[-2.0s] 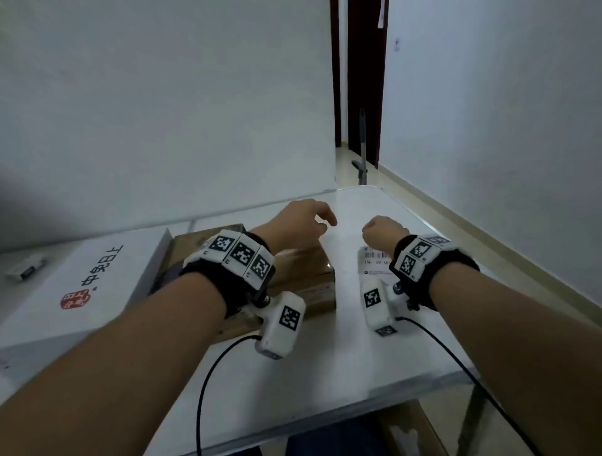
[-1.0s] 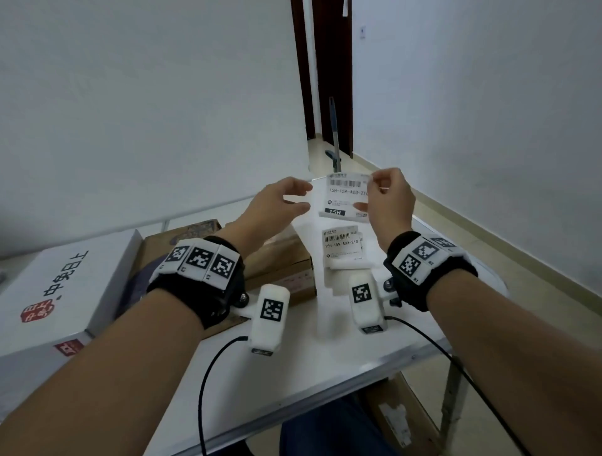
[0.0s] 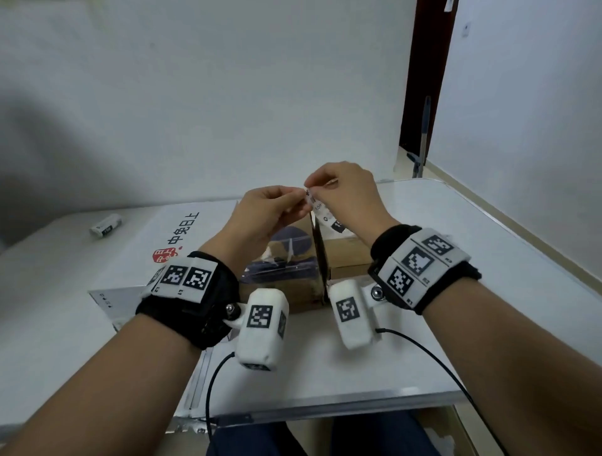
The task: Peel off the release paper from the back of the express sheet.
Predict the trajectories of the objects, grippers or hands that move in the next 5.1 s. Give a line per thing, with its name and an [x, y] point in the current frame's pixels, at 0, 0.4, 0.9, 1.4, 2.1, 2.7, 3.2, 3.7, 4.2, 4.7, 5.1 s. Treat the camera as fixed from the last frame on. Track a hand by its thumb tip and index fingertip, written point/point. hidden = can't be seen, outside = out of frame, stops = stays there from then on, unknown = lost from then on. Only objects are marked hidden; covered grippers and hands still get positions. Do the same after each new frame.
white express sheet with barcode: [326, 215] [318, 202] [317, 208] [323, 212] [325, 218] [324, 215] [322, 216] [326, 219] [327, 213] [325, 237] [325, 228]
left hand: [300, 194]/[306, 197] [311, 206]/[319, 204] [310, 207]/[317, 208] [311, 206]/[317, 205] [310, 202]/[313, 207] [314, 200]/[315, 205] [315, 202]/[316, 204] [310, 209]/[317, 211] [318, 196]/[315, 196] [318, 205]/[319, 205] [307, 193]/[301, 193]
right hand: [318, 185]/[308, 183] [320, 195]/[316, 192] [316, 196]/[312, 193] [320, 194]/[314, 190] [307, 195]/[312, 198] [322, 199]/[316, 195] [317, 198]/[315, 196] [330, 202]/[324, 207] [334, 195]/[323, 197] [320, 193]/[320, 206] [334, 192]/[328, 204]

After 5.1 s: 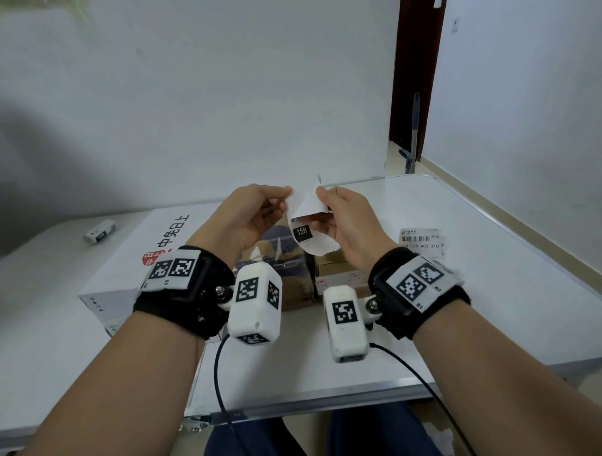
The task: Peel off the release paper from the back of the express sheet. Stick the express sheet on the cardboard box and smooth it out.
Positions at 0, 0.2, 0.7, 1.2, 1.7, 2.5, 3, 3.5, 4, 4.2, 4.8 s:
white express sheet with barcode: [311, 226] [312, 227] [310, 237] [312, 231] [314, 219] [323, 187] [350, 191] [369, 189] [359, 198] [363, 209] [366, 211]
translucent white release paper: [295, 201] [294, 206] [302, 208] [298, 202] [287, 195] [255, 176] hidden hidden hidden hidden hidden
left hand: [292, 192]/[286, 192] [287, 198]/[286, 200] [308, 191]/[306, 202] [301, 191]/[296, 199] [279, 176]/[277, 188] [230, 166]/[230, 166] [255, 160]/[244, 145] [368, 198]/[364, 182] [348, 200]/[346, 199] [347, 212]/[345, 192] [357, 233]/[357, 219]
right hand: [318, 190]/[313, 202] [316, 194]/[316, 208] [310, 184]/[301, 200] [314, 182]/[314, 207] [326, 178]/[323, 198] [362, 174]/[356, 192] [367, 174]/[361, 189] [376, 161]/[367, 178] [376, 189]/[362, 186] [377, 203]/[365, 194] [376, 197]/[368, 193]

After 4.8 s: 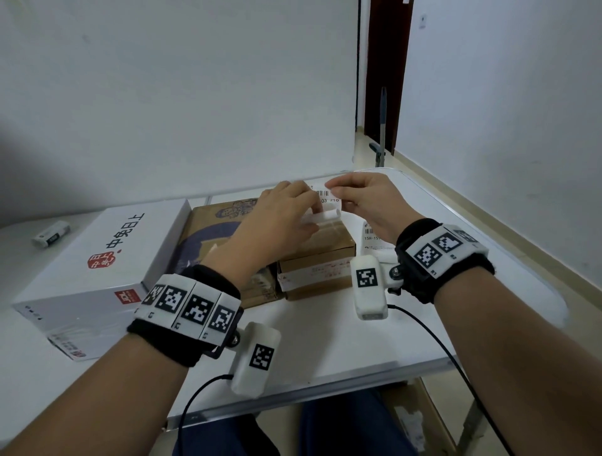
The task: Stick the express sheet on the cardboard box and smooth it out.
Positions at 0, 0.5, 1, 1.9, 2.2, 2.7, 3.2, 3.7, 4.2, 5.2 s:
white express sheet with barcode: [325, 205] [319, 215] [321, 214] [321, 229] [325, 215] [327, 213] [321, 217] [321, 221] [320, 223] [329, 227]
left hand: [315, 227]/[316, 213] [313, 240]/[314, 229] [309, 234]/[311, 231] [293, 243]/[305, 233] [301, 238]/[313, 222] [317, 248]/[321, 242] [310, 249]/[318, 247] [309, 253]/[318, 250] [310, 253]/[318, 252] [328, 238]/[330, 234]
right hand: [334, 191]/[327, 187] [336, 211]/[329, 209] [339, 207]/[331, 205] [354, 222]/[341, 216] [350, 205]/[341, 203] [336, 201]/[327, 192] [327, 209]/[319, 195] [328, 212]/[321, 198] [329, 215]/[320, 202] [335, 207]/[328, 196]

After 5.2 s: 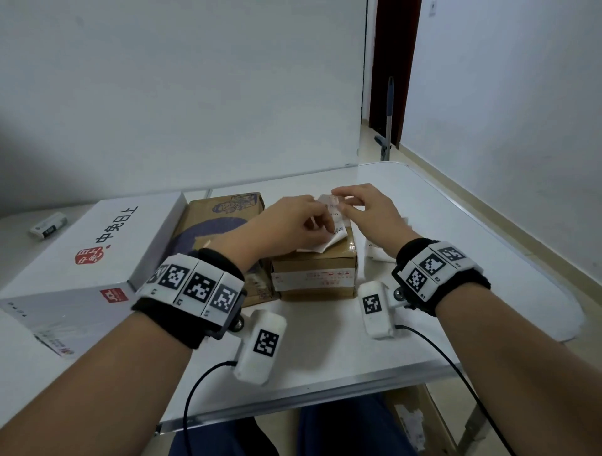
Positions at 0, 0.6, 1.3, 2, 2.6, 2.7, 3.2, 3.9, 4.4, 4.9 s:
white express sheet with barcode: [332, 224] [328, 238] [328, 238] [332, 235] [337, 241] [334, 246] [338, 247] [342, 245] [341, 240] [336, 242]
small brown cardboard box with white tape: [315, 259] [315, 259] [318, 269] [321, 268] [325, 270] [324, 273] [325, 275] [329, 274] [332, 268] [335, 266]
left hand: [331, 236]/[333, 231] [327, 254]/[333, 228] [326, 258]/[308, 225] [328, 257]/[311, 225] [328, 264]/[312, 209] [329, 262]/[316, 226] [333, 267]/[315, 236] [332, 259]/[313, 224] [339, 256]/[334, 203] [318, 280]/[322, 215]
right hand: [339, 202]/[331, 190] [332, 210]/[316, 212] [325, 215]/[322, 196] [367, 209]/[354, 201] [329, 201]/[352, 178] [318, 222]/[342, 188] [325, 214]/[349, 199] [363, 211]/[360, 214] [334, 207]/[332, 194] [329, 220]/[334, 199]

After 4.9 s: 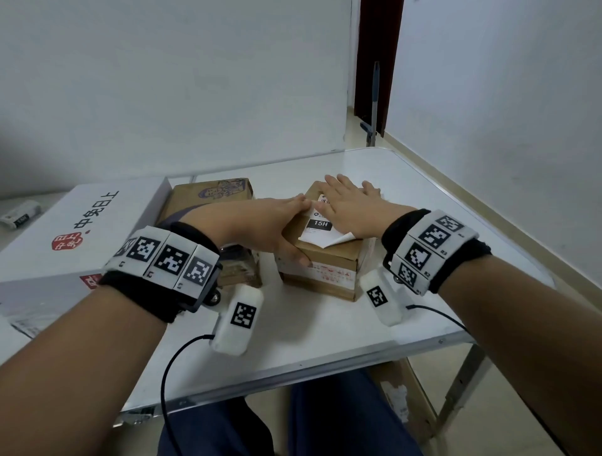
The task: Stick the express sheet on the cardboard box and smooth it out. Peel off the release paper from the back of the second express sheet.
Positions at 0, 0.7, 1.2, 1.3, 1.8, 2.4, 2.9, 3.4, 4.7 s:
white express sheet with barcode: [325, 226] [320, 220] [330, 205] [331, 203] [320, 207] [307, 196] [318, 204] [330, 200] [330, 200]
small brown cardboard box with white tape: [325, 247] [328, 246] [328, 230] [329, 228] [325, 231] [320, 230] [323, 231] [329, 229] [322, 216]
white express sheet with barcode: [387, 221] [387, 221] [387, 221] [387, 221] [387, 221] [387, 221] [387, 221] [387, 221] [411, 171]
left hand: [308, 262]/[311, 198] [311, 264]/[308, 203] [332, 245]/[309, 211] [336, 247]/[308, 198] [315, 250]/[297, 212] [320, 251]/[299, 216] [315, 249]/[300, 205] [314, 251]/[298, 197] [302, 152]/[306, 156]
right hand: [318, 203]/[322, 183] [327, 216]/[333, 190] [356, 204]/[364, 183] [356, 204]/[364, 177] [323, 188]/[327, 168] [306, 200]/[315, 178] [326, 205]/[336, 177] [399, 187]/[407, 186] [424, 162]/[420, 162]

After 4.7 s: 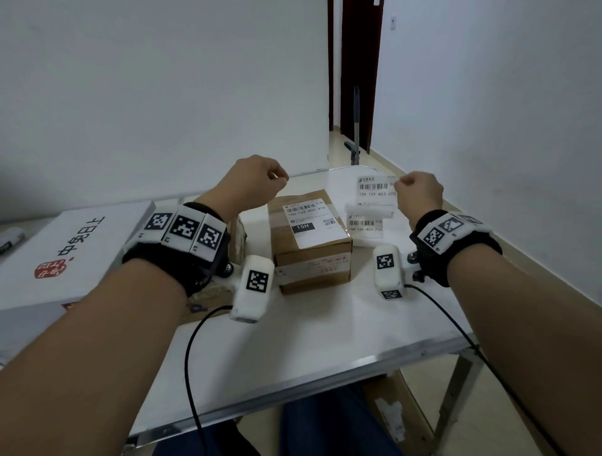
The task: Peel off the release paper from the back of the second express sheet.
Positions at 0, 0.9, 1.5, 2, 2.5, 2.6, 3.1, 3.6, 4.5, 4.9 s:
white express sheet with barcode: [376, 195] [136, 203] [153, 220] [146, 224] [149, 229] [149, 230] [157, 233] stops
left hand: [284, 175]/[288, 178] [123, 170]/[136, 183] [159, 203]/[163, 207] [167, 207]/[177, 209] [170, 214]/[182, 214] [171, 214]/[184, 216] [172, 211]/[184, 218] [174, 215]/[182, 217] [177, 217]/[184, 219] [173, 213]/[181, 217]
right hand: [400, 181]/[397, 180] [177, 151]/[183, 153] [195, 167]/[199, 164] [177, 201]/[176, 201] [180, 207]/[178, 204] [180, 208]/[179, 205] stops

